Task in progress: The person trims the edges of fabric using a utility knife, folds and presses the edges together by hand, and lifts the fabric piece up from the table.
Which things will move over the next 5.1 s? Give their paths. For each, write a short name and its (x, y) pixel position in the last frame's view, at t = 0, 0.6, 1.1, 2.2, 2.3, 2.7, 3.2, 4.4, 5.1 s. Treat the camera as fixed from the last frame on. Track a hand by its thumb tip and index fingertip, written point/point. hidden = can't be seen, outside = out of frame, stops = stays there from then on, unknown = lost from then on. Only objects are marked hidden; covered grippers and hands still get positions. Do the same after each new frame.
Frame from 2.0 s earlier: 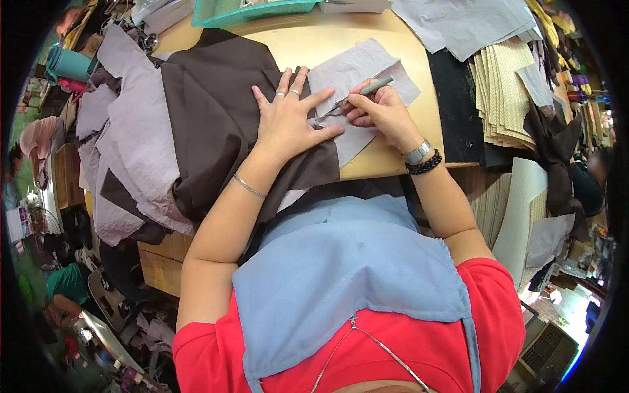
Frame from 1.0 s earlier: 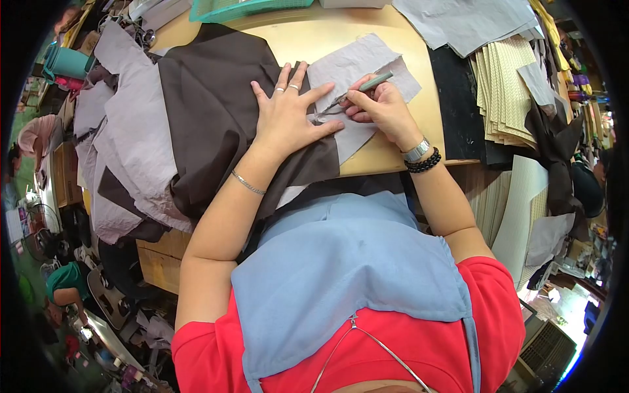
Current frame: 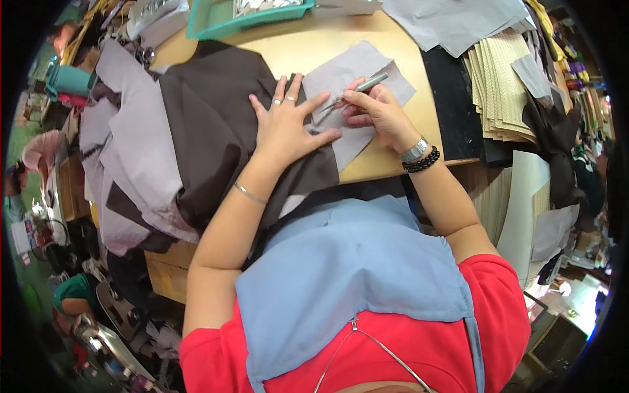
grey-green utility knife: (362, 88) (432, 63) (432, 70) stops
dark brown and lilac sewn fabric piece: (248, 128) (265, 109) (272, 103) (270, 107) (271, 108) (274, 105) stops
left hand: (336, 137)/(324, 96) (365, 83)/(374, 72) (351, 83)/(355, 65) (358, 85)/(350, 78) (356, 82)/(351, 77) (355, 82)/(359, 75) (366, 88)/(370, 67) (374, 87)/(370, 58) (373, 86)/(373, 59)
right hand: (345, 93)/(345, 95) (418, 75)/(421, 64) (372, 88)/(379, 79) (369, 89)/(368, 81) (368, 89)/(369, 79) (372, 82)/(379, 74) (382, 76)/(386, 67) (391, 71)/(383, 59) (390, 73)/(382, 60)

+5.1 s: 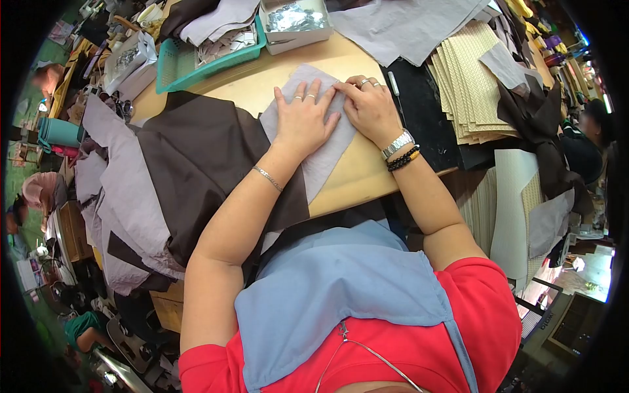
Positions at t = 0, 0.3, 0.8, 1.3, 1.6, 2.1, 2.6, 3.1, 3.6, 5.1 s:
dark brown and lilac sewn fabric piece: (247, 149) (247, 149) (247, 150) (247, 150) (246, 150) (244, 151) (242, 156) (234, 164) (229, 165) (226, 167)
left hand: (334, 114)/(331, 87) (334, 114)/(331, 87) (335, 114)/(329, 85) (335, 114)/(328, 83) (334, 117)/(326, 91) (328, 122)/(323, 99) (317, 144)/(307, 122) (304, 159)/(297, 141) (298, 168)/(291, 151) (292, 179)/(273, 168)
right hand: (349, 98)/(339, 87) (349, 97)/(340, 83) (348, 98)/(341, 81) (347, 98)/(339, 81) (349, 96)/(341, 79) (344, 100)/(335, 89) (343, 107)/(328, 96) (340, 113)/(321, 105) (336, 124)/(314, 117) (296, 165)/(289, 159)

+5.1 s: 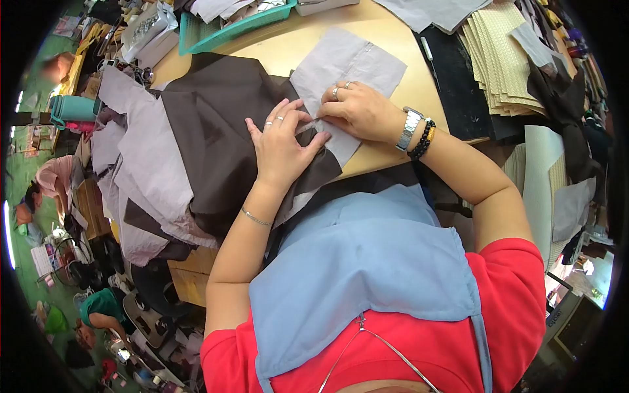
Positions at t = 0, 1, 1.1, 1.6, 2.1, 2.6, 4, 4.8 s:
right hand: (330, 122)/(323, 115) (333, 129)/(320, 122) (336, 129)/(320, 121) (344, 124)/(323, 113) (351, 109)/(337, 91) (352, 99)/(348, 74) (335, 145)/(324, 117) (363, 65)/(369, 37)

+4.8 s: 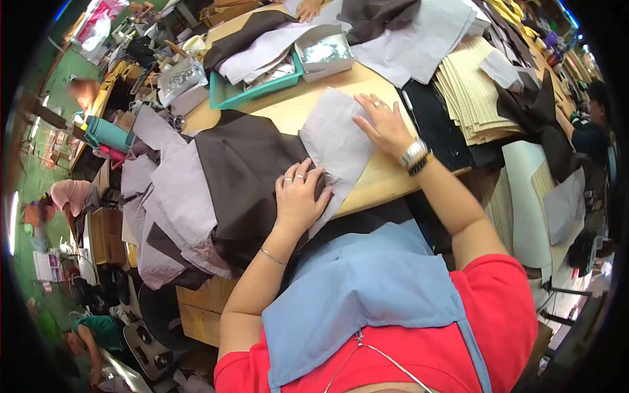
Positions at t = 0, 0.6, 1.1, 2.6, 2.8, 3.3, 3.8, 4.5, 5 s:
dark brown and lilac sewn fabric piece: (272, 169) (297, 143) (293, 153) (320, 141) (300, 142) (298, 147) (322, 136) (252, 151) (259, 145)
left hand: (328, 189)/(320, 168) (288, 112)/(271, 92) (252, 144)/(249, 140) (326, 154)/(317, 143) (238, 119)/(249, 118) (224, 125)/(230, 123) (364, 178)/(362, 149) (234, 152)/(225, 133) (326, 137)/(310, 128)
right hand: (355, 120)/(359, 98) (349, 159)/(352, 129) (338, 159)/(338, 133) (374, 116)/(381, 90) (382, 108)/(389, 87) (364, 186)/(344, 149) (398, 157)/(394, 142) (297, 69)/(287, 74) (341, 97)/(335, 105)

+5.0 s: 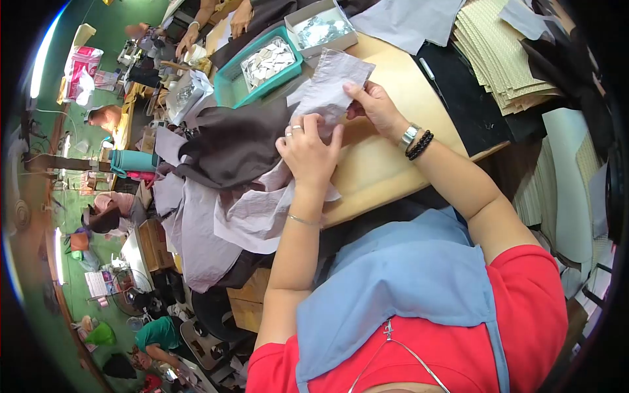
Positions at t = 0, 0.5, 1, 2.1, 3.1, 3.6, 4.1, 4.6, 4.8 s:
grey-green utility knife: (428, 70) (428, 70) (428, 70) (428, 70) (427, 55) (370, 105) (389, 94) (363, 114) (371, 133)
dark brown and lilac sewn fabric piece: (267, 152) (273, 150) (279, 149) (262, 168) (282, 171) (282, 171) (286, 176) stops
left hand: (339, 128)/(318, 123) (277, 118)/(284, 119) (348, 129)/(342, 118) (307, 119)/(292, 108) (356, 148)/(334, 120) (365, 155)/(340, 113) (360, 155)/(334, 126) (360, 159)/(325, 124) (360, 159)/(325, 125)
right hand: (345, 83)/(342, 91) (348, 86)/(346, 82) (359, 103)/(349, 99) (354, 118)/(367, 112) (425, 65)/(430, 64) (361, 114)/(356, 104) (386, 98)/(380, 95) (350, 123)/(336, 108) (356, 139)/(347, 133)

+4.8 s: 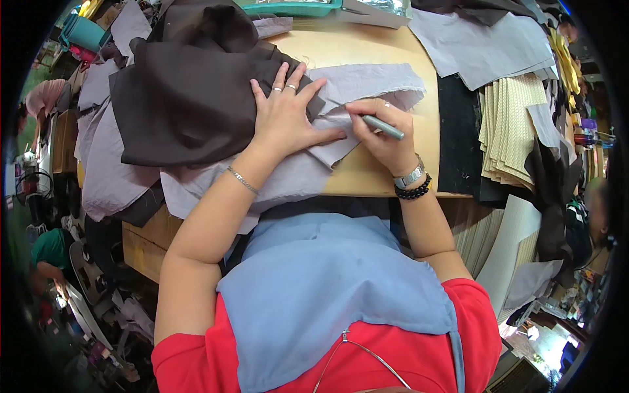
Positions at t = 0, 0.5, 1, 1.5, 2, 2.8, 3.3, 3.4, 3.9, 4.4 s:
grey-green utility knife: (371, 121) (363, 127) (361, 130) (389, 117) (366, 126) (367, 126) (382, 114) (385, 111) (388, 125) (384, 124)
right hand: (354, 118)/(350, 107) (346, 127)/(347, 120) (346, 127)/(347, 120) (375, 108)/(377, 102) (350, 122)/(352, 116) (354, 122)/(355, 117) (368, 109)/(369, 103) (371, 106)/(373, 100) (370, 114)/(372, 111) (367, 118)/(370, 114)

